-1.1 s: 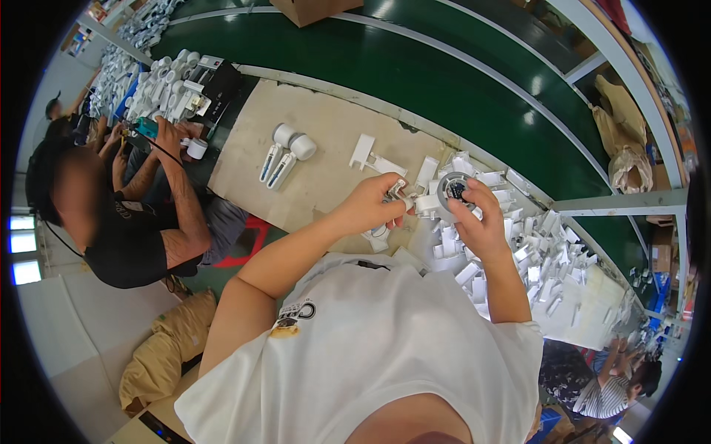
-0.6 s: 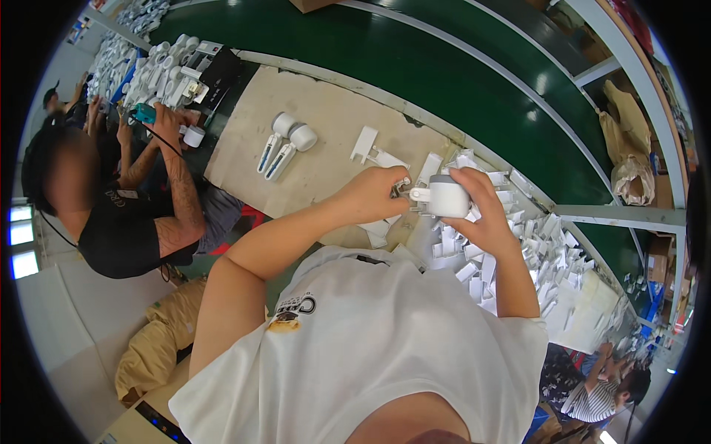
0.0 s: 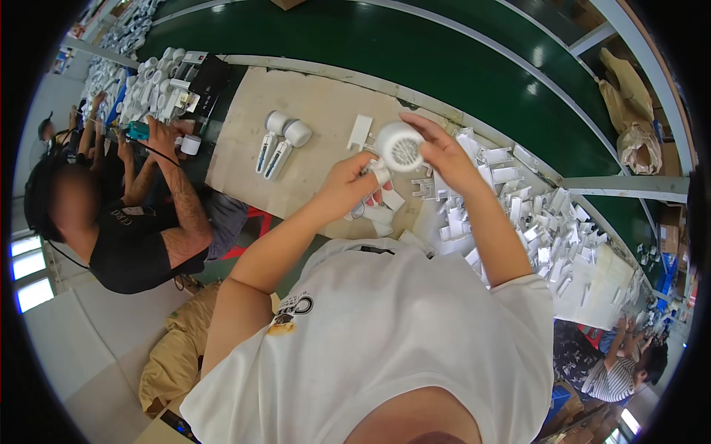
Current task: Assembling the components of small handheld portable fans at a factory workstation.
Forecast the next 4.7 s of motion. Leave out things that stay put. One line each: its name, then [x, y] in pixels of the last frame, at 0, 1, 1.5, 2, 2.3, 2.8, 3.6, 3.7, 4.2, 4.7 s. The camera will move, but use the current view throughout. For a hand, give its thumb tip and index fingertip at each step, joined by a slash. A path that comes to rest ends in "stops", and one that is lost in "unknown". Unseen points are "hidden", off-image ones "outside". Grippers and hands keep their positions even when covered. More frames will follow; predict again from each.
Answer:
white handheld fan: [394, 153] [366, 163] [385, 179] [357, 153] [368, 161] [369, 147] [297, 156] [291, 151] [245, 116] [252, 122]
white plastic handle cover: [424, 188] [435, 172] [426, 165] [408, 190] [396, 181] [404, 168] hidden hidden hidden hidden
white handheld fan: [271, 135] [271, 135] [271, 135] [271, 135] [271, 135] [271, 135] [271, 135] [267, 124] [218, 109] [227, 111]
white handheld fan: [288, 143] [288, 143] [288, 143] [288, 143] [288, 143] [288, 143] [288, 143] [283, 132] [235, 106] [244, 110]
left hand: [379, 173]/[384, 169] [372, 177]/[376, 159] [381, 195]/[386, 177] [369, 156]/[378, 141] [376, 162]/[381, 146] [373, 151]/[375, 131] [291, 169]/[285, 154] [283, 163]/[276, 149] [262, 129]/[255, 107] [376, 220]/[393, 215]
right hand: [417, 152]/[405, 130] [424, 185]/[438, 150] [407, 186]/[428, 139] [412, 199]/[418, 156] [398, 195]/[404, 154] [408, 184]/[412, 180] [404, 211]/[406, 196] [403, 217]/[404, 201] [417, 252]/[420, 244] [398, 244]/[403, 231]

